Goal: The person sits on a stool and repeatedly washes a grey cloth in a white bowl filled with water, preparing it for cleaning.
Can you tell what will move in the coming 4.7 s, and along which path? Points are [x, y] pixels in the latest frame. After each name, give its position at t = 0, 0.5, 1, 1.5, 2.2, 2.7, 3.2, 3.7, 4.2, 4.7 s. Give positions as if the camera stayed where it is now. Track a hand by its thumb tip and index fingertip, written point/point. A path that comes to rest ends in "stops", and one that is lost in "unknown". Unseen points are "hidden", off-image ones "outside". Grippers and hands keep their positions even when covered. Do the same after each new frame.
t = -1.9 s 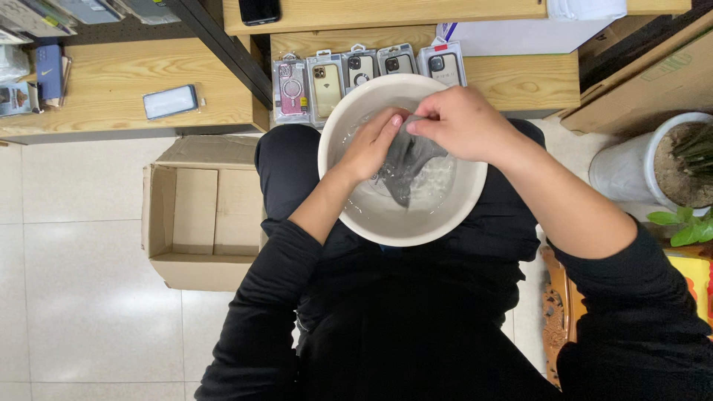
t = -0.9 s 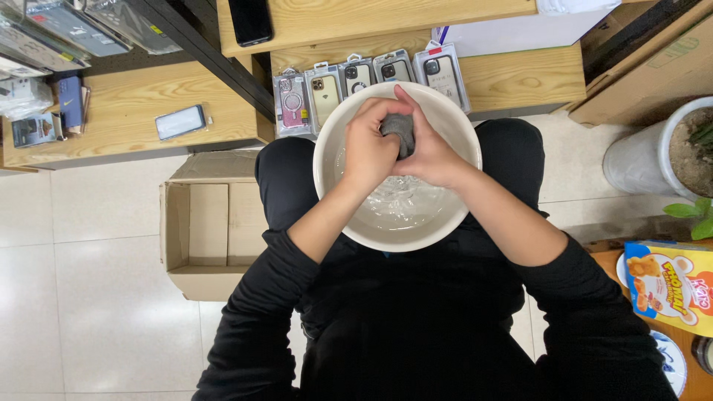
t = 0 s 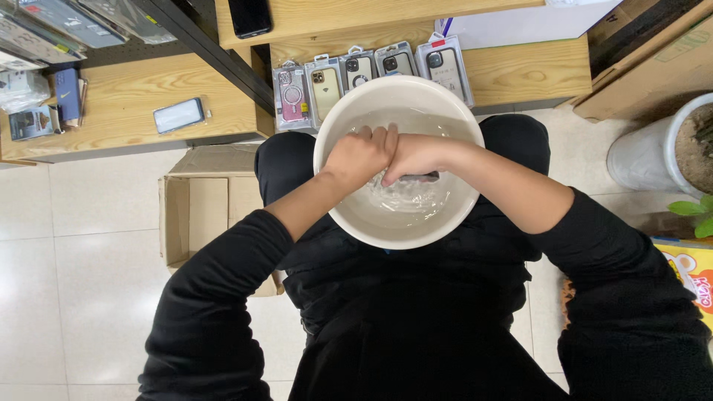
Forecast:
grey cloth: [410, 176] [383, 146] [398, 149] [393, 148] [386, 146] [392, 149] [389, 146] [387, 143] [384, 139] [377, 154]
left hand: [377, 146]/[383, 150] [385, 171]/[377, 165] [383, 183]/[394, 136] [386, 150]/[389, 137] [398, 166]/[391, 167] [387, 168]/[380, 148] [411, 169]/[420, 147] [381, 161]/[378, 162] [400, 156]/[389, 162] [392, 174]/[381, 165]
right hand: [383, 187]/[387, 171] [391, 140]/[393, 138] [406, 174]/[422, 177] [393, 185]/[403, 176] [389, 125]/[394, 133] [400, 163]/[404, 153] [402, 185]/[418, 177] [393, 160]/[406, 159] [387, 111]/[394, 125] [380, 140]/[389, 145]

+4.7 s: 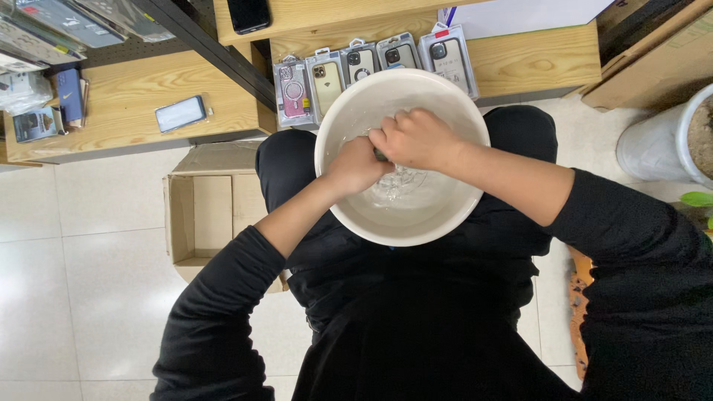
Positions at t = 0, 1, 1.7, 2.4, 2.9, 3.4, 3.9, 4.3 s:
grey cloth: [381, 154] hidden [381, 140] [411, 162] [385, 134] [369, 111] [385, 122] [392, 111]
left hand: [396, 174]/[385, 165] [372, 134]/[365, 134] [404, 163]/[380, 163] [378, 144]/[375, 153] [395, 154]/[381, 153] [391, 108]/[370, 148] [387, 105]/[376, 139] [390, 114]/[385, 146]
right hand: [383, 140]/[393, 144] [391, 131]/[398, 131] [375, 101]/[400, 123] [433, 117]/[391, 172] [399, 139]/[403, 131] [375, 100]/[386, 103] [385, 109]/[391, 111] [387, 118]/[388, 113]

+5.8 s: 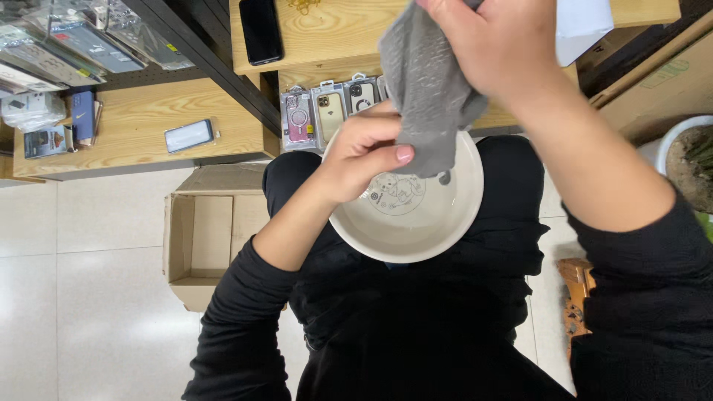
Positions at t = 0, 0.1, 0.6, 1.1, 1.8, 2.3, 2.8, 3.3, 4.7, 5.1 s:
grey cloth: [429, 89] [434, 107] [383, 124] [369, 117] [402, 90] [380, 40] [392, 34] [384, 29] stops
white bowl: [402, 185] [402, 185] [402, 185] [402, 185] [402, 185] [402, 185] [402, 185] [402, 185] [577, 77] [610, 150]
left hand: [413, 151]/[419, 160] [411, 149]/[432, 159] [391, 124]/[405, 75] [376, 90]/[384, 112] [378, 89]/[389, 62] [326, 12]/[352, 3] [350, 11]/outside [334, 74]/[327, 58] [399, 114]/[397, 107] [377, 144]/[375, 143]

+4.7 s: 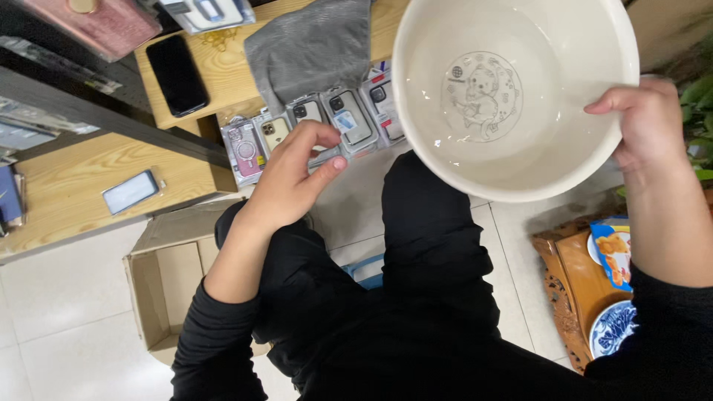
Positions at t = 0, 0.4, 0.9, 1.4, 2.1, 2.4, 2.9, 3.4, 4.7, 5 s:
white bowl: [515, 84] [558, 133] [523, 172] [513, 163] [523, 152] stops
left hand: [342, 165]/[340, 153] [331, 179]/[329, 176] [343, 192]/[339, 185] [336, 203]/[333, 205] [456, 183]/[452, 162] [445, 189]/[439, 187] [387, 166]/[380, 160] [313, 135]/[310, 135] [305, 152]/[303, 155] [322, 148]/[318, 151]
right hand: [596, 118]/[595, 101] [585, 181]/[591, 172] [525, 205]/[535, 210] [512, 193]/[507, 199] [409, 43]/[406, 41] [374, 42]/[368, 42] [346, 113]/[351, 114] [295, 261]/[294, 248] [311, 220]/[311, 214] [330, 173]/[335, 167]

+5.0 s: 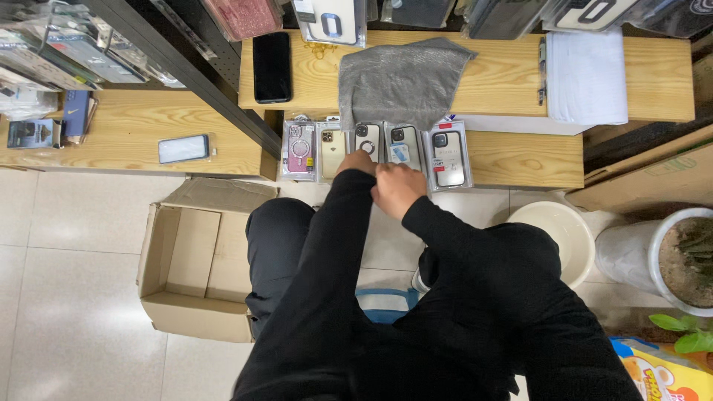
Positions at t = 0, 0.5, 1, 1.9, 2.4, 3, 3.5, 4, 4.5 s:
grey cloth: [400, 84] [405, 80] [405, 85] [410, 112] [414, 113] [402, 127] [411, 148] [399, 119] [410, 155]
left hand: [374, 168]/[368, 169] [358, 91]/[346, 84] [359, 76]/[345, 65] [332, 80]/[319, 59] [340, 74]/[343, 66] [350, 139]/[362, 94] [421, 138]/[411, 125] [386, 128]/[381, 100] [408, 135]/[412, 127]
right hand: [376, 195]/[382, 191] [450, 97]/[457, 101] [447, 70]/[455, 72] [512, 106]/[534, 64] [501, 99]/[506, 82] [461, 116]/[467, 97] [424, 154]/[429, 138] [424, 122]/[431, 115] [407, 149]/[414, 121]

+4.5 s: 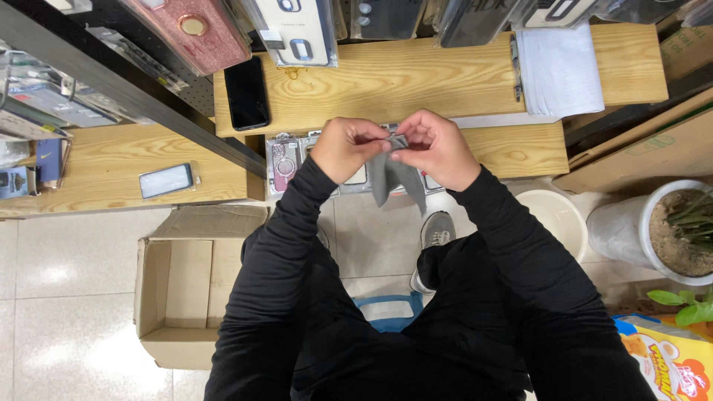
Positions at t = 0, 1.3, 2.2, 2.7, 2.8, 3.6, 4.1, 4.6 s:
grey cloth: [396, 169] [371, 124] [376, 119] [381, 116] [381, 117] [395, 145] [390, 147] [388, 142]
left hand: [391, 150]/[394, 142] [313, 103]/[305, 95] [303, 97]/[302, 95] [303, 95]/[301, 96] [304, 96]/[301, 97] [395, 132]/[384, 130] stops
right hand: [391, 164]/[395, 135] [445, 134]/[444, 126] [456, 120]/[450, 112] [460, 113]/[464, 101] [460, 110]/[465, 102] [404, 130]/[410, 124] [398, 137]/[401, 130] [397, 137]/[396, 131]

